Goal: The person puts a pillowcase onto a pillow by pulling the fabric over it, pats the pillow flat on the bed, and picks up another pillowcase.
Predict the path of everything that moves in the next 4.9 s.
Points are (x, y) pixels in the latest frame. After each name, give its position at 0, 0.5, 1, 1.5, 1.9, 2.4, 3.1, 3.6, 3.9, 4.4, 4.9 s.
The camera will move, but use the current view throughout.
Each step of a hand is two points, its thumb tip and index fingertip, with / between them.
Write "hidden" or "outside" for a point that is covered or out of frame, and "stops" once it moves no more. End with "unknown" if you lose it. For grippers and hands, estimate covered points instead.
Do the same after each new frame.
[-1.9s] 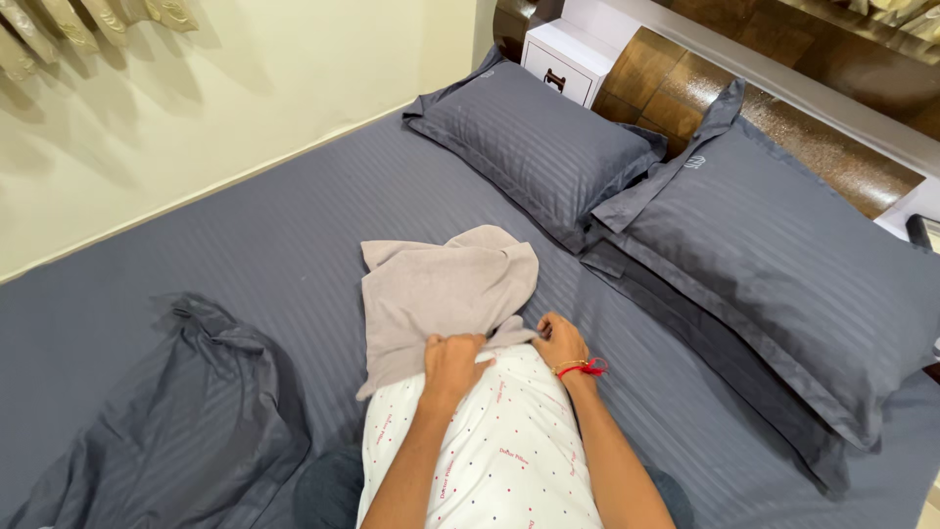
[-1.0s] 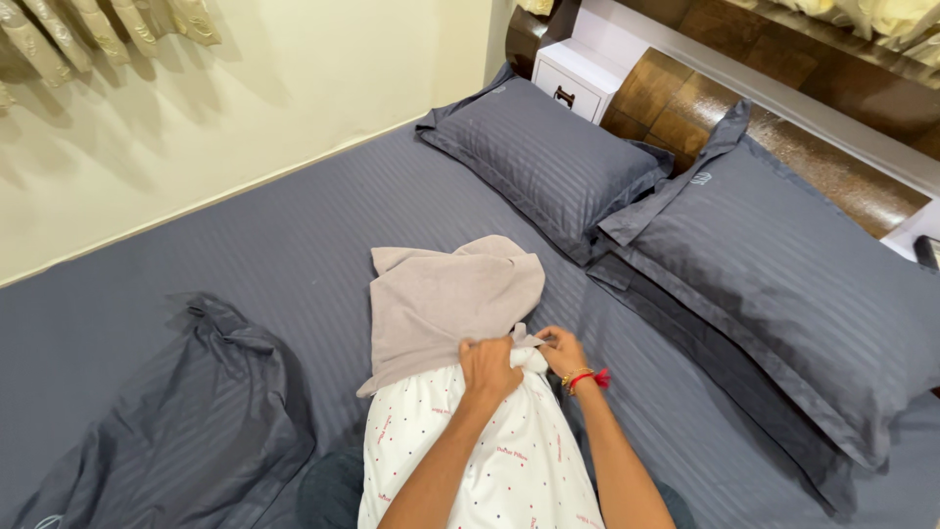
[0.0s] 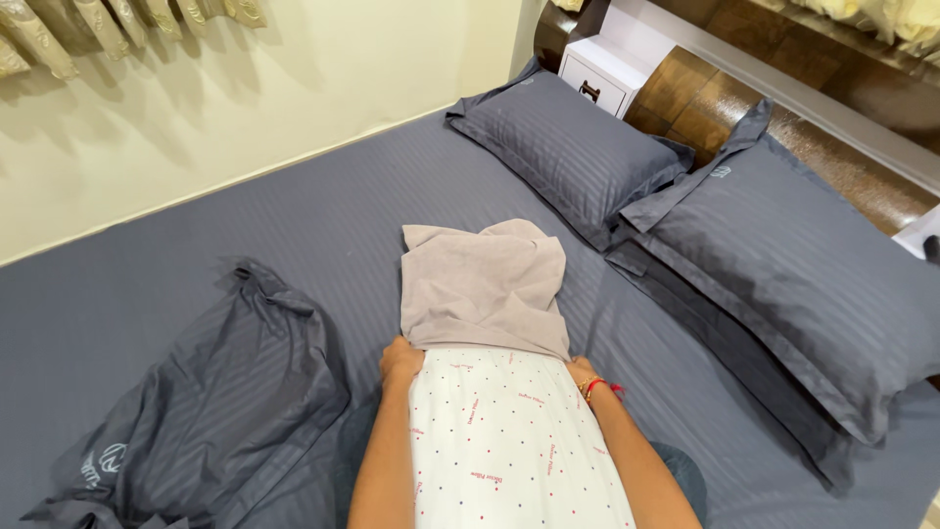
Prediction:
white dotted pillow: (507, 438) (503, 440) (499, 439) (498, 437) (495, 432) (495, 441) (502, 444) (497, 448) (492, 451) (505, 439) (504, 436)
left hand: (417, 352)/(404, 345) (413, 349)/(412, 332) (426, 344)/(429, 328) (418, 346)/(412, 331) (432, 338)/(423, 328) (429, 349)/(426, 328) (434, 379)/(425, 367) (440, 358)/(442, 356) (437, 373)/(441, 369) (440, 367)/(419, 353) (434, 343)/(425, 323)
right hand: (551, 363)/(561, 358) (558, 365)/(558, 367) (560, 378)/(570, 364) (566, 374)/(576, 354) (524, 373)/(512, 334) (423, 392)/(442, 361) (442, 383)/(451, 350) (462, 386)/(462, 354) (510, 366)/(510, 345) (571, 361)/(576, 348) (565, 368)/(570, 358)

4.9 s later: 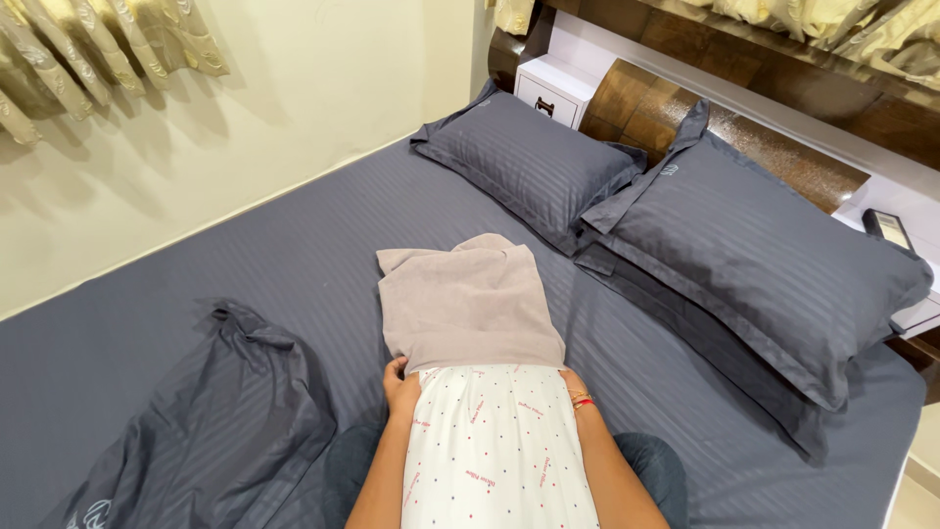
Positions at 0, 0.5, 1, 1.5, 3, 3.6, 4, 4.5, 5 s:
beige pillowcase: (467, 306) (470, 311) (473, 307) (461, 313) (467, 320) (471, 326) (469, 299) (466, 308) (466, 297)
white dotted pillow: (495, 445) (496, 453) (502, 448) (484, 452) (488, 463) (486, 472) (492, 442) (491, 447) (487, 433)
left hand: (415, 363)/(405, 344) (415, 381)/(408, 373) (429, 382)/(423, 380) (390, 400)/(378, 386) (416, 382)/(414, 364) (404, 405)/(399, 375) (409, 352)/(392, 332) (403, 373)/(402, 356) (399, 361)/(393, 346)
right hand: (547, 370)/(551, 360) (542, 376)/(548, 366) (543, 380)/(553, 371) (549, 396)/(567, 379) (553, 392)/(563, 377) (561, 424)/(563, 407) (558, 361)/(564, 342) (549, 379)/(561, 364) (543, 340)/(555, 323)

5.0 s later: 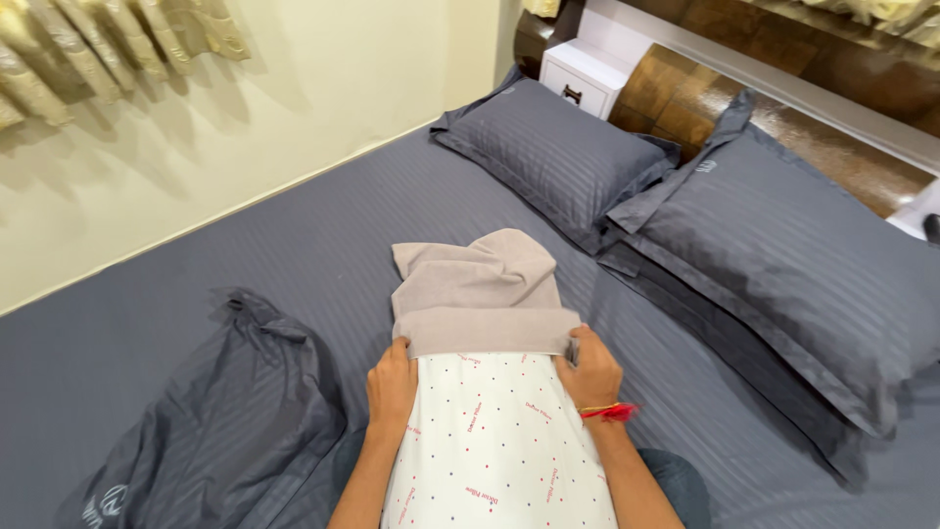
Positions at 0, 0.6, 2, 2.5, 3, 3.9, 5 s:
beige pillowcase: (482, 297) (476, 311) (482, 310) (479, 306) (480, 311) (477, 312) (483, 329)
white dotted pillow: (496, 441) (489, 454) (496, 449) (494, 449) (501, 456) (497, 455) (488, 473)
left hand: (410, 359)/(404, 343) (412, 388)/(412, 363) (411, 387)/(403, 377) (419, 370)/(424, 352) (425, 392)/(418, 364) (422, 399)/(419, 369) (414, 389)/(414, 374)
right hand: (561, 347)/(575, 331) (554, 374)/(549, 352) (562, 373)/(572, 374) (572, 373)/(567, 366) (568, 375)/(561, 367) (564, 399)/(576, 384) (540, 421)/(532, 414)

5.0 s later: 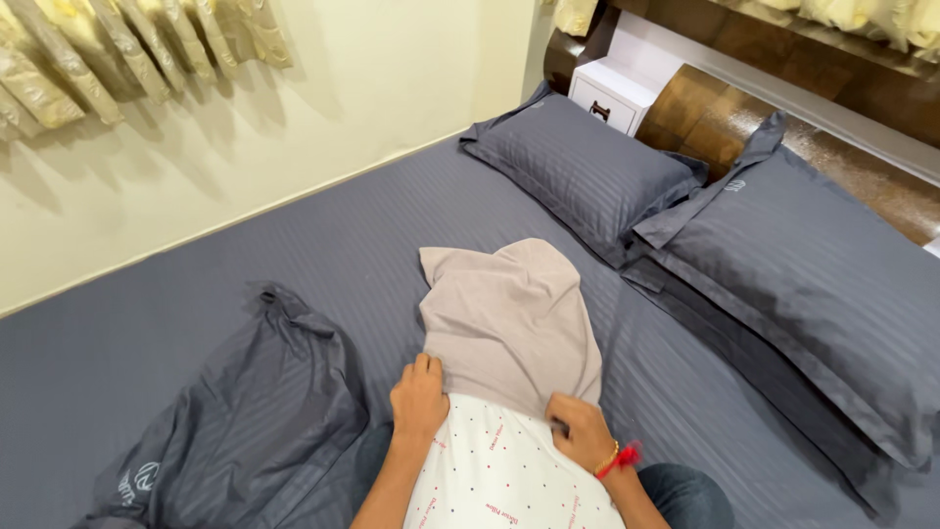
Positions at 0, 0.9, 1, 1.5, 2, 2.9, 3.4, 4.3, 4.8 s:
beige pillowcase: (507, 325) (496, 324) (500, 328) (503, 304) (502, 311) (493, 306) (493, 311) (495, 313) (494, 325)
white dotted pillow: (507, 467) (506, 473) (507, 479) (519, 462) (517, 462) (503, 445) (509, 451) (502, 469) (511, 479)
left hand: (436, 380)/(437, 366) (426, 401)/(424, 383) (427, 415)/(424, 396) (442, 365)/(446, 344) (458, 396)/(464, 385) (444, 358)/(442, 360) (428, 360)/(422, 371) (449, 346)/(437, 366) (456, 349)/(452, 347)
right hand: (560, 419)/(553, 412) (584, 421)/(587, 407) (592, 436)/(594, 418) (595, 381)/(592, 358) (536, 381)/(533, 367) (520, 370)/(522, 362) (570, 370)/(569, 357) (451, 377)/(447, 374) (428, 442)/(433, 444)

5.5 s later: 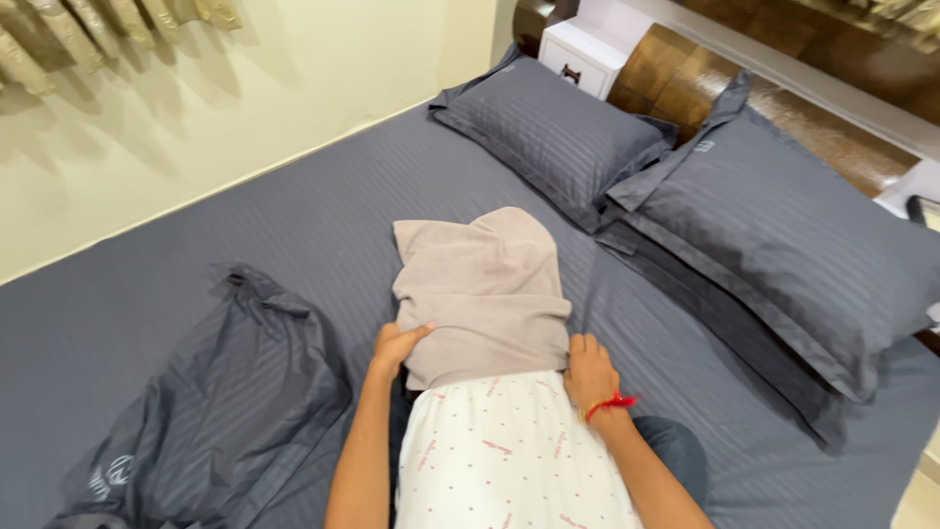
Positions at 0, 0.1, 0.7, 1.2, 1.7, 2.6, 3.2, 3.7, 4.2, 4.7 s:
white dotted pillow: (507, 450) (504, 444) (515, 449) (513, 440) (511, 441) (514, 437) (507, 436) (503, 433) (495, 434) (493, 443)
left hand: (439, 323)/(429, 326) (432, 334)/(406, 342) (533, 358)/(543, 349) (532, 385)/(537, 358) (511, 374)/(511, 363) (503, 344)/(506, 343) (421, 365)/(395, 355) (416, 359)/(409, 328) (417, 350)/(403, 340) (401, 363)/(410, 352)
right hand: (570, 368)/(567, 347) (572, 366)/(587, 354) (549, 356)/(568, 331) (571, 363)/(572, 360) (572, 357)/(572, 361) (566, 359)/(572, 353) (552, 355)/(558, 351) (542, 355)/(548, 355) (536, 383)/(545, 381) (544, 400)/(561, 384)

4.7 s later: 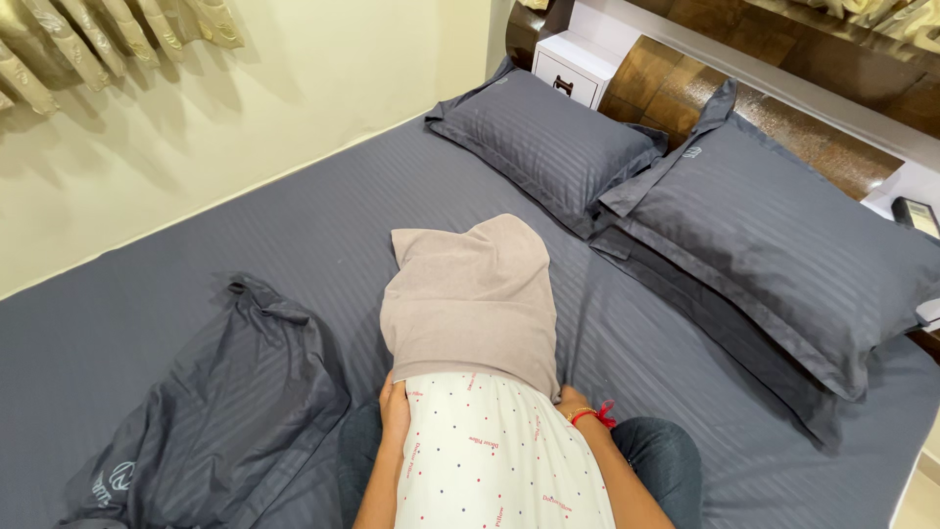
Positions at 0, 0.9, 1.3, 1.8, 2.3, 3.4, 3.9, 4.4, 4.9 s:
beige pillowcase: (470, 303) (479, 284) (481, 287) (489, 291) (484, 285) (478, 300) (472, 296) (473, 298) (483, 303)
white dotted pillow: (492, 448) (498, 425) (495, 429) (498, 428) (496, 426) (503, 442) (507, 438) (502, 441) (506, 451)
left hand: (400, 369)/(409, 358) (446, 343)/(424, 311) (448, 365)/(439, 343) (424, 361)/(411, 341) (437, 352)/(435, 338) (423, 376)/(414, 364) (529, 426)/(504, 356) (500, 364)/(506, 361) (500, 361)/(505, 358)
right hand: (543, 405)/(560, 389) (564, 341)/(572, 324) (557, 357)/(562, 367) (567, 390)/(583, 371) (534, 364)/(535, 354) (569, 393)/(586, 373) (560, 349)/(563, 335) (558, 353)/(552, 344) (574, 403)/(588, 352)

